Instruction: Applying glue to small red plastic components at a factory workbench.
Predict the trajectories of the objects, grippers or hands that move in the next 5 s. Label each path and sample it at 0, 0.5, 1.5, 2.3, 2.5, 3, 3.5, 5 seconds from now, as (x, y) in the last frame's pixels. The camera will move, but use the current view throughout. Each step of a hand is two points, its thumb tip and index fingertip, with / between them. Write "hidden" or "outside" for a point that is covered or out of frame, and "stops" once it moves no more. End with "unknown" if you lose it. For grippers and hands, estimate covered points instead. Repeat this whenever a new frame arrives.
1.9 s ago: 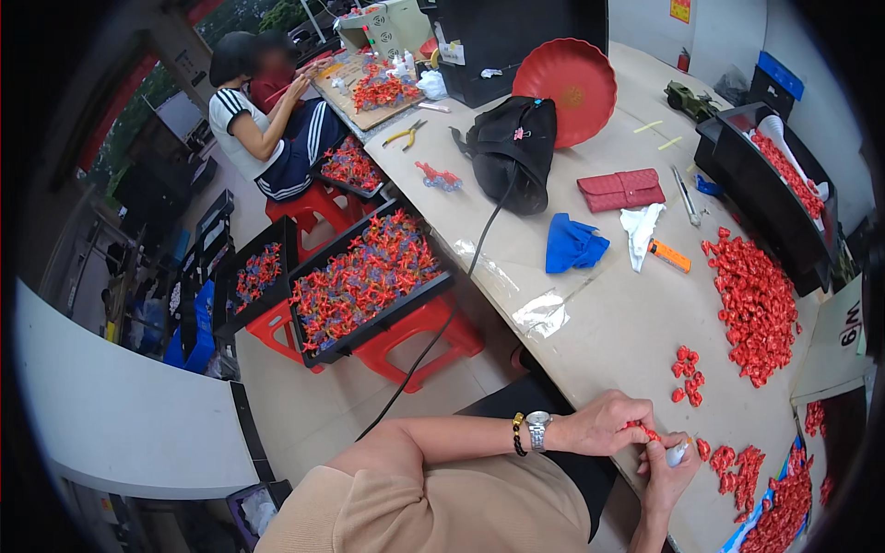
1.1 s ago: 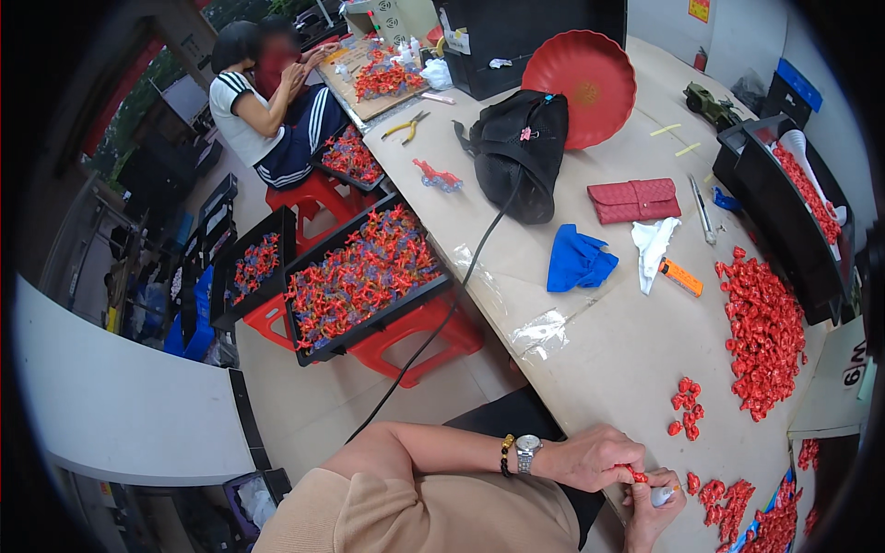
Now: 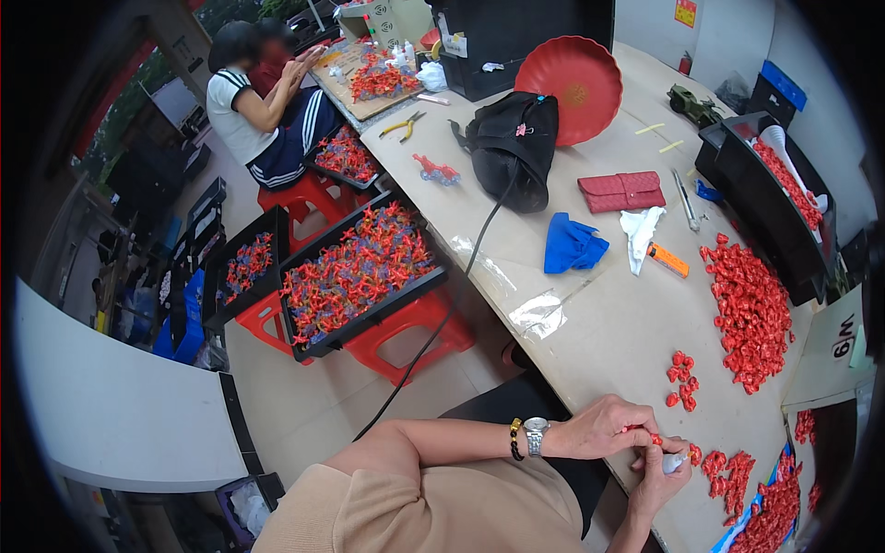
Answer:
white glue bottle with orange nozzle: (673, 460) (665, 469) (659, 473) (668, 467) (685, 472) (683, 475) (685, 487) (650, 467)
joined red plastic toy part: (653, 440) (652, 444) (646, 448) (651, 436) (674, 439) (676, 448) stops
handful of red plastic pieces: hidden (630, 427) (627, 433) (628, 430) (612, 438) (609, 441) (595, 440) (593, 445)
left hand: (649, 439)/(647, 434) (649, 432)/(648, 427) (644, 439)/(640, 438) (647, 436)/(656, 420) (645, 414)/(652, 410) (640, 423)/(650, 419) (633, 410)/(651, 403) (617, 400)/(626, 428)
right hand: (652, 440)/(657, 446) (650, 445)/(656, 446) (640, 448)/(649, 456) (651, 444)/(658, 447) (674, 449)/(679, 449) (678, 461)/(690, 454) (671, 477)/(699, 453) (643, 471)/(660, 464)

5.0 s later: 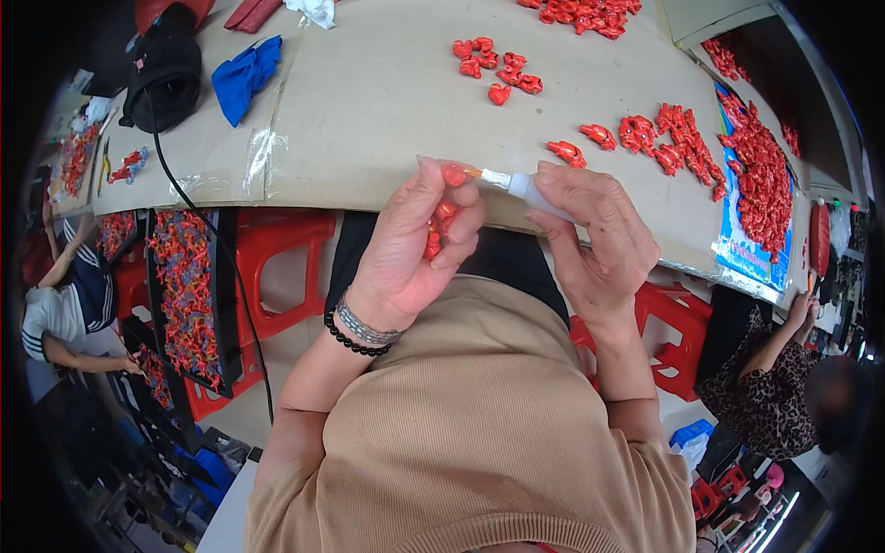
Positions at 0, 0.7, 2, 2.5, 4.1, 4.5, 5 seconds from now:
white glue bottle with orange nozzle: (542, 195) (557, 197) (553, 197) (555, 200) (559, 202) (555, 204) (568, 199)
left hand: (415, 155)/(461, 175) (425, 163)/(461, 156) (430, 166)/(466, 160) (430, 164)/(469, 159) (449, 180)/(447, 152) (441, 179)/(439, 152) (434, 164)/(456, 149)
right hand: (540, 205)/(549, 183) (565, 203)/(567, 185) (548, 208)/(564, 185) (549, 213)/(565, 188) (559, 213)/(571, 191) (548, 219)/(564, 194) (559, 211)/(579, 186)

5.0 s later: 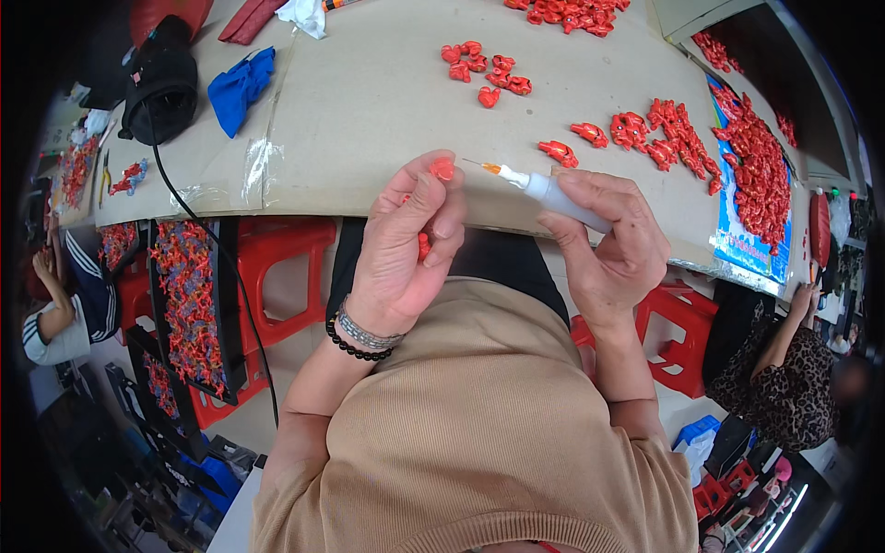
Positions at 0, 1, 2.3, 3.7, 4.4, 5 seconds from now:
white glue bottle with orange nozzle: (559, 198) (548, 202) (579, 138) (518, 121) (545, 146) (567, 165)
red plastic cone-shaped piece: (442, 169) (454, 180) (450, 173) (447, 176) (444, 176) (463, 190)
small red plastic molded piece: (488, 97) (488, 97) (488, 97) (488, 97) (488, 144) (489, 177)
handful of red plastic pieces: (423, 243) (425, 225) (425, 233) (425, 241) (415, 234) (419, 221)
left hand: (425, 169)/(447, 153) (452, 188)/(453, 163) (442, 180)/(450, 162) (433, 179)/(448, 165) (431, 181)/(444, 166) (463, 195)/(460, 184)
right hand: (551, 211)/(569, 184) (533, 216)/(552, 190) (562, 151)/(573, 109) (503, 136)/(494, 112) (495, 156)/(491, 130) (502, 166)/(518, 160)

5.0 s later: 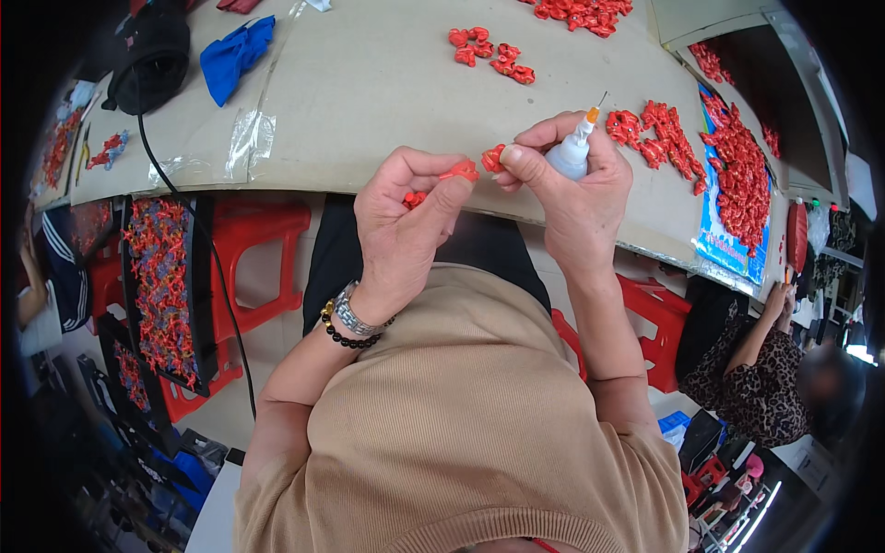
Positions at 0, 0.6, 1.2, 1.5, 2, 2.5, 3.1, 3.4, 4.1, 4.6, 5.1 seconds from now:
white glue bottle with orange nozzle: (570, 153) (553, 188) (565, 179) (561, 190) (571, 208) (550, 200) (538, 195) (541, 214) (540, 200) (623, 129) (617, 162)
red plastic cone-shaped piece: (462, 171) (459, 176) (467, 182) (474, 186) (470, 182) (473, 182) (468, 182) (465, 173) (466, 163) (569, 99) (560, 108)
small red plastic molded piece: (494, 159) (481, 169) (490, 176) (492, 181) (500, 184) (497, 182) (490, 181) (491, 182) (489, 172) (584, 105) (567, 123)
red plastic cone-shaped piece: hidden hidden hidden hidden hidden hidden hidden hidden hidden (432, 175) (454, 167)
left hand: (463, 176)/(458, 165) (464, 186)/(457, 171) (465, 192)/(459, 176) (472, 195)/(467, 174) (471, 187)/(459, 154) (472, 189)/(467, 169) (473, 185)/(467, 172) (467, 177)/(468, 156) (472, 169)/(471, 149) (416, 155)/(452, 131) (401, 137)/(450, 142)
right hand: (506, 149)/(522, 145) (488, 170)/(513, 171) (496, 177)/(524, 172) (490, 184)/(520, 180) (488, 193)/(528, 190) (486, 192)/(506, 178) (481, 191)/(499, 184) (488, 189)/(507, 177) (493, 181)/(507, 170) (585, 117)/(599, 121) (576, 142)/(589, 127)

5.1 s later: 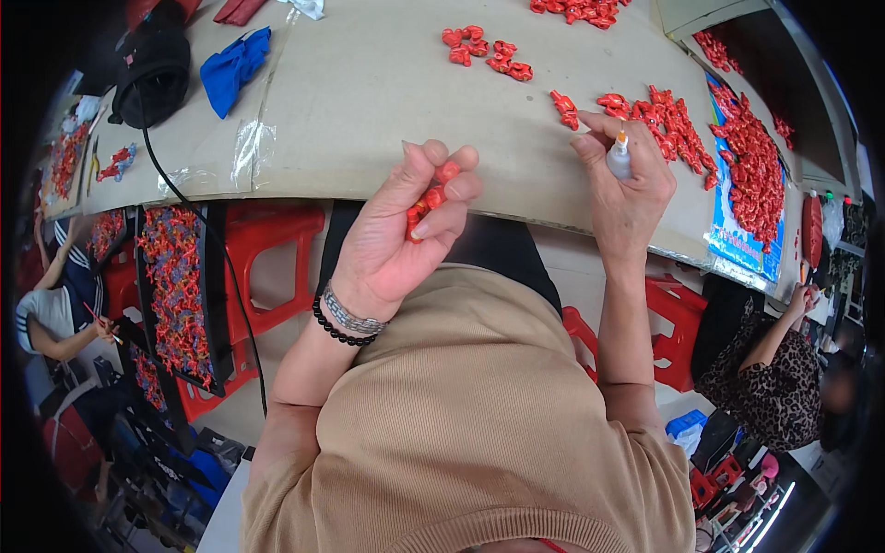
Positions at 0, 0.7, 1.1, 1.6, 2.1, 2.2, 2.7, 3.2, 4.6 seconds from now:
white glue bottle with orange nozzle: (619, 158) (604, 158) (612, 144) (620, 170) (569, 199) (562, 199) (554, 199) (556, 198) (565, 209)
red plastic cone-shaped piece: (448, 171) (491, 169) (498, 163) (458, 158) (463, 168) (461, 170) (462, 171) (466, 171) (474, 173)
handful of red plastic pieces: (422, 209) (468, 218) (471, 213) (434, 222) (440, 230) (440, 231) (440, 231) (439, 233) (436, 242)
left hand: (394, 143)/(442, 146) (460, 146)/(501, 166) (467, 140)/(500, 160) (437, 161)/(459, 162) (441, 160)/(467, 168) (442, 161)/(468, 169) (442, 165)/(469, 169) (443, 165)/(465, 172) (452, 171)/(468, 162)
right hand: (575, 138)/(588, 122) (576, 170)/(591, 118) (597, 151)/(608, 113) (617, 175)/(642, 148) (559, 200)/(581, 187) (550, 202)/(573, 190) (531, 208)/(558, 197) (538, 206)/(563, 197) (547, 217)/(571, 209)

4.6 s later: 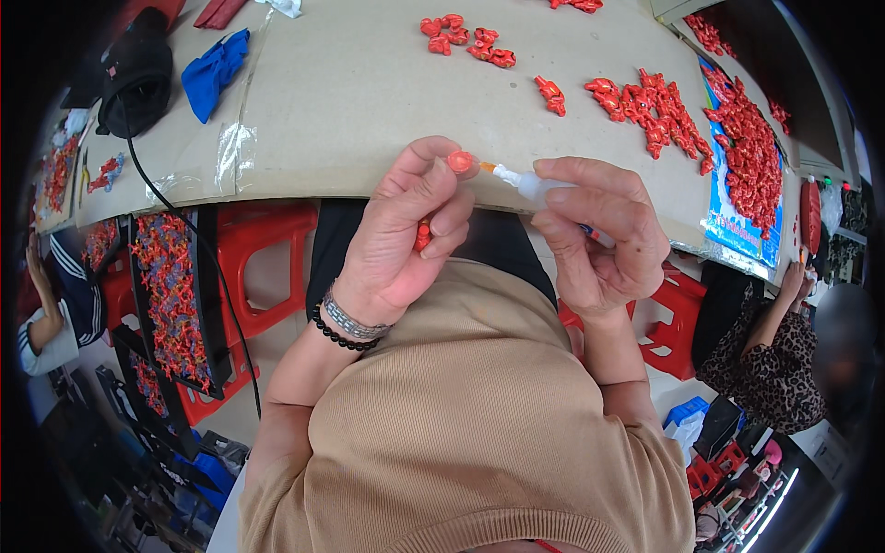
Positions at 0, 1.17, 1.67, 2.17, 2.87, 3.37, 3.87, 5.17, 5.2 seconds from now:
white glue bottle with orange nozzle: (556, 196) hidden (551, 198) (549, 204) (560, 197) (555, 192) (575, 182) (573, 169) (574, 167)
left hand: (437, 161)/(454, 151) (444, 170)/(446, 149) (443, 169)/(440, 148) (442, 167)/(440, 146) (418, 149)/(461, 161) (424, 149)/(467, 166) (430, 155)/(460, 158) (422, 158)/(450, 151) (422, 157)/(450, 151)

